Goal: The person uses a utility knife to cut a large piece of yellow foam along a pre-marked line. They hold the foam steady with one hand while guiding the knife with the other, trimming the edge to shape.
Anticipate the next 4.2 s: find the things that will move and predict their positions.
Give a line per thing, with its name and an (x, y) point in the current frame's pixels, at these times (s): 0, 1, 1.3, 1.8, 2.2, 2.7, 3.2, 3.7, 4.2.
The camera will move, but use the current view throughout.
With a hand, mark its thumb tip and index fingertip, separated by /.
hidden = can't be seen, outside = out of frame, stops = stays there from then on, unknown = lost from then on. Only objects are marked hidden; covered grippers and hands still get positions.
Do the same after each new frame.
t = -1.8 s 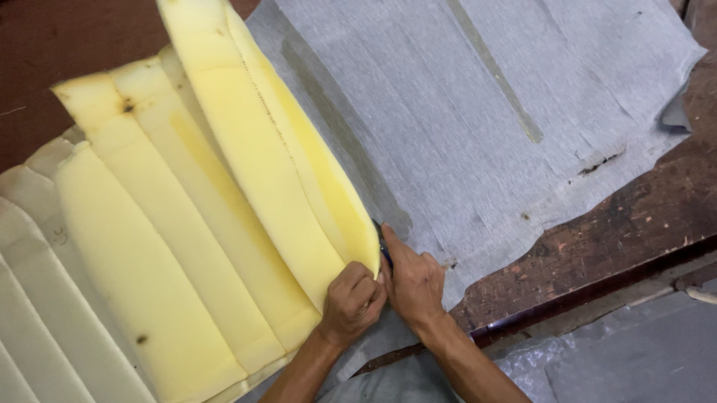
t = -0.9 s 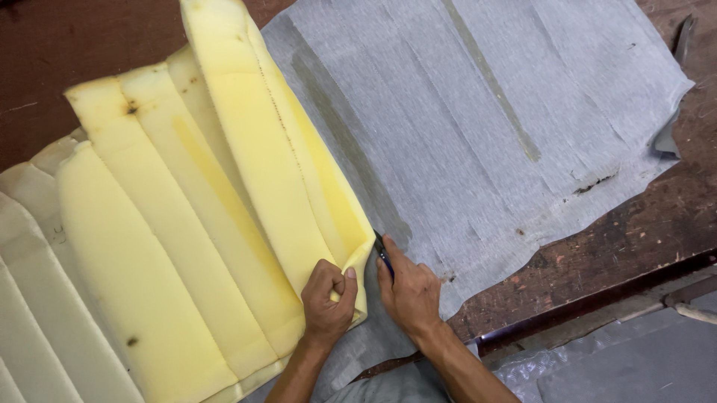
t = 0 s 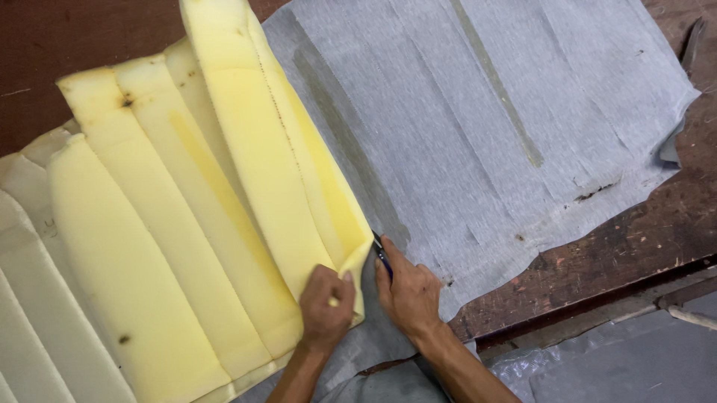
large yellow foam sheet: (226, 199) (216, 194) (216, 198) (227, 188) (217, 183) stops
blue-handled thread snips: (381, 251) (452, 213) (484, 180) (542, 165) (407, 240) (396, 258) (390, 250) (387, 241) (386, 245)
left hand: (351, 274)/(340, 292) (391, 242)/(366, 246) (382, 256)/(361, 231) (381, 240)/(379, 232) (372, 246)/(363, 245) (370, 241)/(359, 247) (372, 243)/(363, 248) (374, 247)/(364, 251) (378, 248)/(366, 254)
right hand: (378, 262)/(385, 237) (444, 224)/(460, 202) (480, 184)/(479, 170) (534, 170)/(542, 161) (408, 255)/(405, 242) (399, 272)/(404, 253) (396, 263)/(399, 246) (390, 251)/(397, 230) (391, 268)/(396, 240)

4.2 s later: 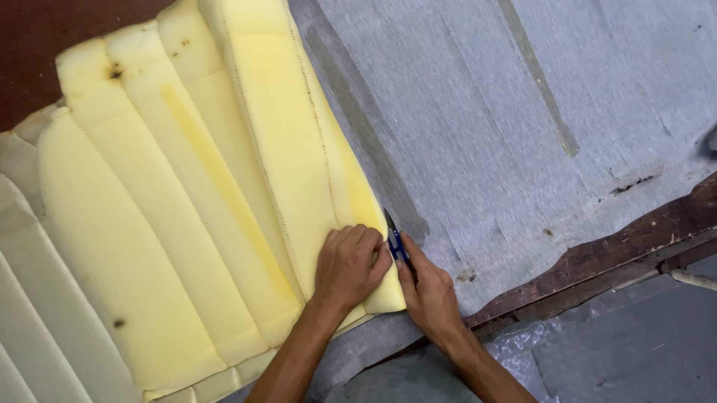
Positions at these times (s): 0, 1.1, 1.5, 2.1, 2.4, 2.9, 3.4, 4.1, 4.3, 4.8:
blue-handled thread snips: (395, 240) (386, 237) (380, 227) (385, 229) (394, 238) (384, 219) (383, 220) (388, 228) (382, 226) (375, 215)
left hand: (388, 245)/(375, 251) (370, 243)/(359, 247) (368, 243)/(360, 249) (367, 243)/(357, 248) (365, 243)/(357, 249) (365, 243)/(356, 250) (366, 249)/(358, 255) (345, 253)/(337, 258) stops
right hand: (401, 264)/(406, 234) (381, 248)/(397, 210) (382, 244)/(388, 215) (387, 244)/(392, 219) (393, 248)/(400, 222) (386, 234)/(390, 209) (383, 231)/(390, 206) (385, 237)/(393, 213) (379, 233)/(387, 209) (372, 223)/(380, 201)

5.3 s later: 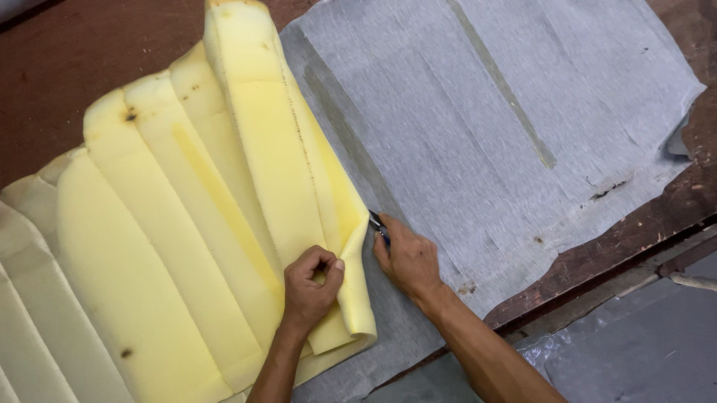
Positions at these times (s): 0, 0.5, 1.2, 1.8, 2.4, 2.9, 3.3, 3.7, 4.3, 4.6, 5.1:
blue-handled thread snips: (379, 227) (380, 229) (375, 214) (366, 209) (366, 215) (374, 202) (362, 205) (361, 195) (362, 205) (362, 206) (354, 190)
left hand: (338, 262)/(334, 269) (316, 257)/(317, 263) (310, 261)/(312, 266) (299, 262)/(302, 267) (286, 264)/(289, 270) (280, 266)/(285, 271) (279, 267)/(286, 271) (284, 267)/(288, 273) (265, 275)/(270, 282) (266, 276)/(271, 284) (274, 275)/(280, 283)
right hand: (377, 234)/(383, 215) (379, 237)/(386, 217) (376, 225)/(380, 209) (369, 221)/(374, 203) (367, 223)/(373, 201) (375, 214)/(381, 196) (363, 217)/(369, 195) (361, 207)/(367, 189) (361, 215)/(369, 191) (362, 216)/(370, 196) (353, 201)/(360, 182)

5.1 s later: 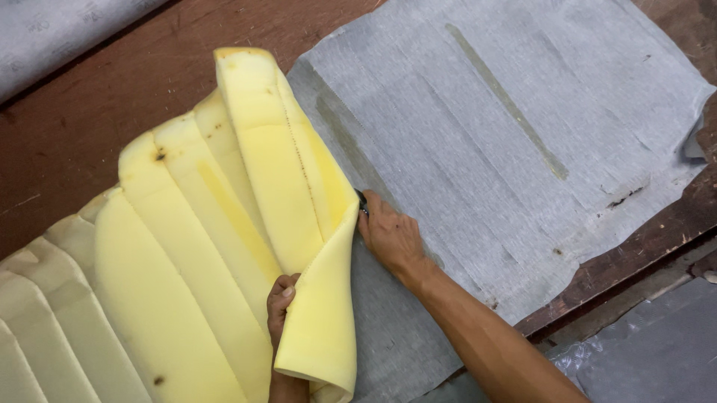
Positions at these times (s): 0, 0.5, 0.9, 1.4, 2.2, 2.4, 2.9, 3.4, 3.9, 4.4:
large yellow foam sheet: (251, 244) (253, 243) (248, 242) (252, 245) (248, 249) (249, 251) (247, 249) (239, 249) (247, 242) (236, 247)
blue-handled thread snips: (363, 204) (363, 203) (367, 211) (358, 198) (361, 198) (356, 202) (346, 187) (348, 189) (348, 184) (347, 194)
left hand: (292, 289)/(298, 296) (289, 291)/(296, 296) (272, 294)/(278, 300) (280, 297)/(285, 302) (263, 301)/(269, 306) (264, 301)/(270, 306) (270, 304)/(275, 309) (262, 307)/(268, 310) (315, 266)/(302, 285) (335, 187)/(320, 174)
right hand: (362, 214)/(368, 195) (366, 213)/(368, 199) (365, 220)/(370, 199) (356, 209)/(362, 189) (361, 205)/(365, 192) (356, 212)/(362, 193) (344, 198)/(351, 180) (347, 196)/(352, 182) (342, 206)/(350, 181) (344, 203)/(348, 184)

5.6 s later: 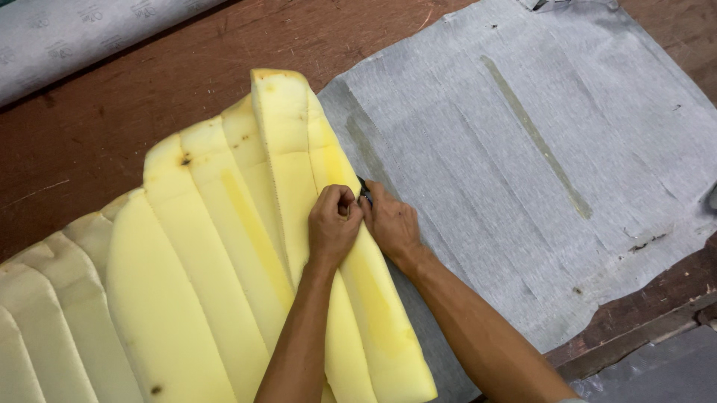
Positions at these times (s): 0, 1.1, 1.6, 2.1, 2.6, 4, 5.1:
blue-handled thread snips: (365, 191) (361, 179) (362, 184) (357, 174) (359, 178) (348, 162) (348, 162)
left hand: (354, 203)/(349, 200) (338, 200)/(330, 195) (318, 197)/(306, 190) (320, 200)/(308, 192) (307, 202)/(298, 193) (305, 209)/(293, 198) (287, 216)/(279, 202)
right hand: (362, 199)/(369, 183) (360, 188)/(367, 177) (358, 190)/(367, 174) (355, 183)/(362, 171) (355, 185)/(364, 168) (345, 170)/(354, 158) (343, 167)/(353, 152)

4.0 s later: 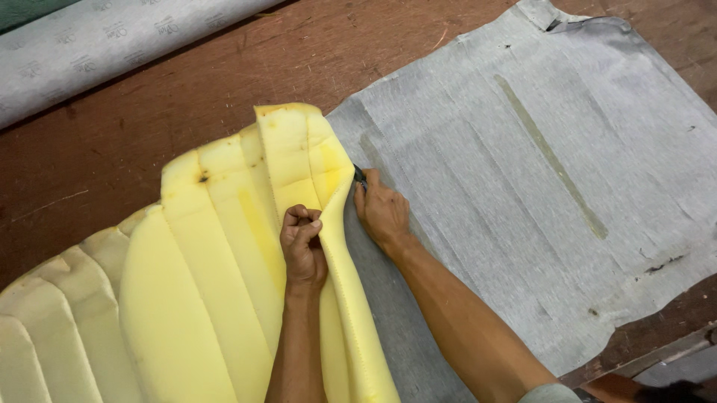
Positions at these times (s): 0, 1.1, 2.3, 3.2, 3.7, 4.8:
large yellow foam sheet: (278, 272) (272, 273) (269, 270) (264, 270) (260, 270) (251, 269)
blue-handled thread snips: (360, 177) (359, 176) (360, 176) (360, 165) (356, 167) (346, 151)
left hand: (316, 224)/(305, 212) (299, 230)/(291, 216) (302, 232)/(295, 217) (288, 236)/(285, 226) (286, 238)/(281, 228) (274, 245)/(269, 231)
right hand: (357, 185)/(365, 173) (354, 182)/(364, 167) (356, 182)/(364, 167) (357, 170)/(363, 160) (352, 174)/(361, 157) (342, 158)/(352, 142)

